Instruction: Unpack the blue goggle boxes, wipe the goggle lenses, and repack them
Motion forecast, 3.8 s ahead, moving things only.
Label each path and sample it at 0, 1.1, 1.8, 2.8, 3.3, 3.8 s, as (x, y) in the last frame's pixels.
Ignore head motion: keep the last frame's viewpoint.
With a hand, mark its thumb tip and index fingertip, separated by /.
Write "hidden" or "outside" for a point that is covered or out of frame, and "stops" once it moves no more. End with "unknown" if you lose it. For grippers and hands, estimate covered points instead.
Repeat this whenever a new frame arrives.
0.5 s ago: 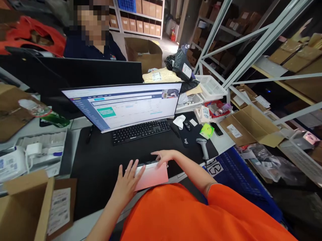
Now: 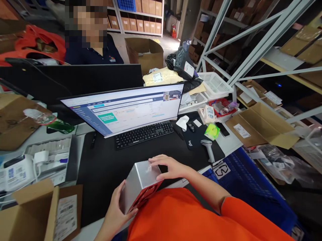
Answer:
goggle-printed box sleeve: (140, 188) (147, 179) (127, 187) (110, 178) (103, 175) (100, 179)
plain silver inner box: hidden (168, 159) (159, 161) (155, 161) (158, 166) (154, 164)
left hand: (135, 203)/(123, 181) (135, 183)/(139, 175) (111, 188)/(112, 182) (118, 181)/(84, 177) (115, 170)/(76, 177) (127, 194)/(113, 189)
right hand: (156, 182)/(149, 166) (168, 154)/(169, 154) (170, 150)/(171, 150) (167, 164)/(157, 149) (171, 171)/(163, 156) (166, 169)/(159, 155)

